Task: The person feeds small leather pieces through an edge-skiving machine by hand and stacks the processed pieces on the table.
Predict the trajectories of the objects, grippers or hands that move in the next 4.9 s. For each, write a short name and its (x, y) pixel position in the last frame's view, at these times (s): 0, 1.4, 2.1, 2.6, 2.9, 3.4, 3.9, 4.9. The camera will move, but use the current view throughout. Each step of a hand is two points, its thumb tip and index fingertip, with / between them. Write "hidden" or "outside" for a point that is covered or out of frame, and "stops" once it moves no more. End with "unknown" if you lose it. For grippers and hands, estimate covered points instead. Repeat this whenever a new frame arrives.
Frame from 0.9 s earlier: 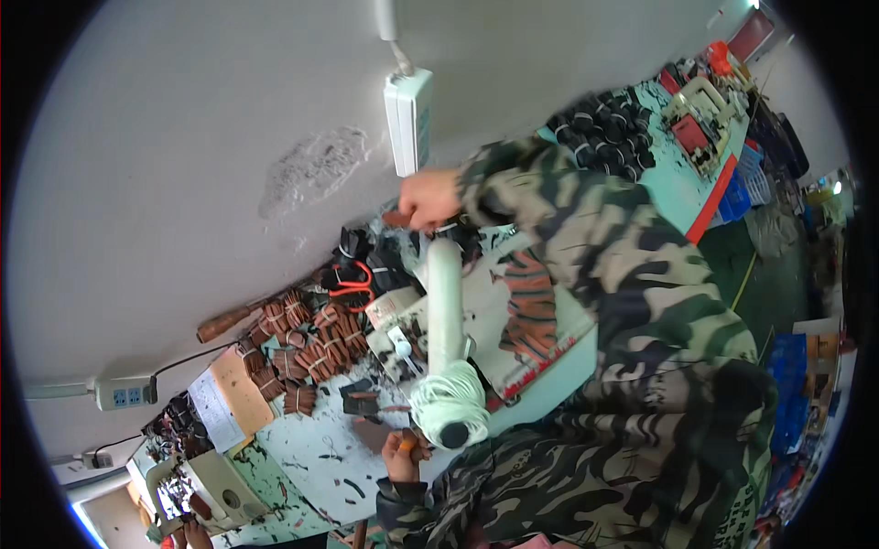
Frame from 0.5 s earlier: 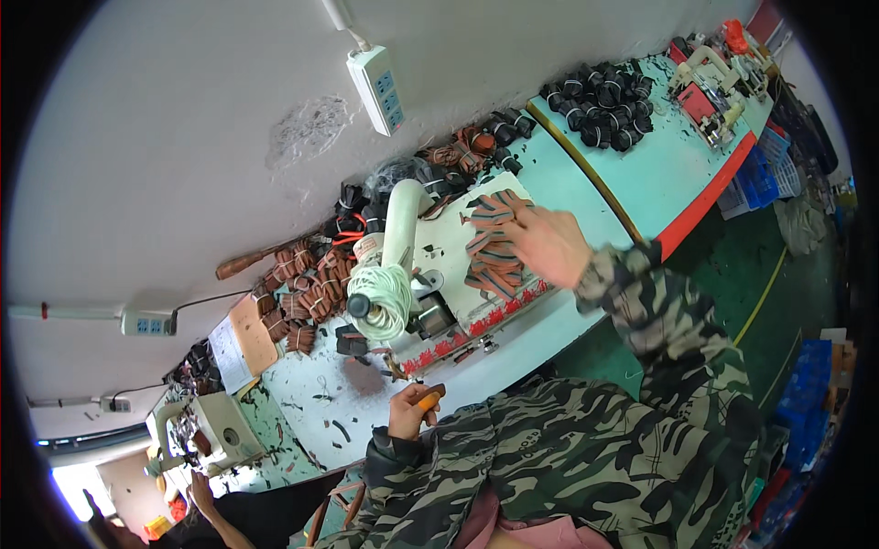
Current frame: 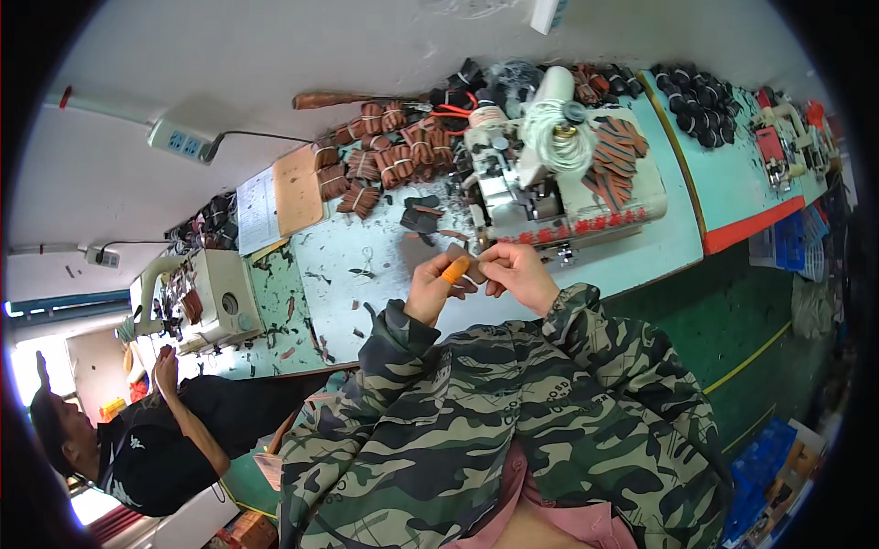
bunch of brown leather pieces: (460, 264) (375, 245) (383, 249) (368, 256) (441, 291) (694, 401) (706, 423) (596, 322)
single dark-backed leather strip: hidden (396, 203) (396, 203) (397, 238) hidden hidden hidden hidden
left hand: (464, 267)/(473, 265) (382, 238)/(392, 242) (380, 240)/(390, 246) (379, 259)/(382, 252) (454, 299)/(460, 288) (700, 407)/(695, 405) (716, 428)/(709, 411) (602, 319)/(590, 297)
right hand: (482, 268)/(477, 269) (392, 237)/(390, 228) (393, 251)/(393, 246) (418, 249)/(422, 243) (497, 328)/(497, 320) (686, 417)/(675, 418) (699, 440)/(688, 425) (609, 334)/(614, 322)

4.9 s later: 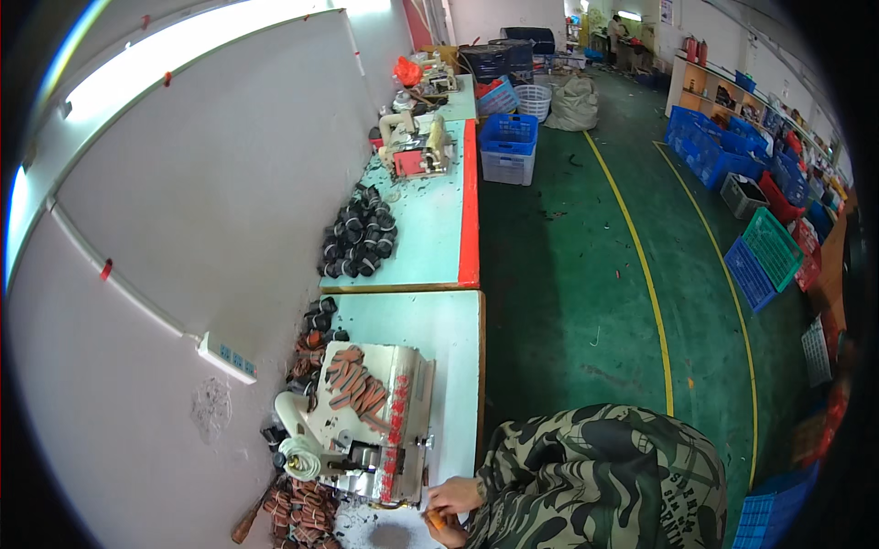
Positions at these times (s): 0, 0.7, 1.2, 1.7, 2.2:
bunch of brown leather pieces: (434, 515) (380, 497) (364, 510) (418, 497) (354, 513)
left hand: (438, 506)/(425, 503) (395, 501)/(382, 503) (355, 515)/(366, 504) (414, 504)/(413, 496) (344, 509)/(356, 509)
right hand: (441, 516)/(436, 507) (382, 497)/(371, 492) (360, 503)/(359, 501) (368, 458)/(363, 455) (357, 482)/(352, 479)

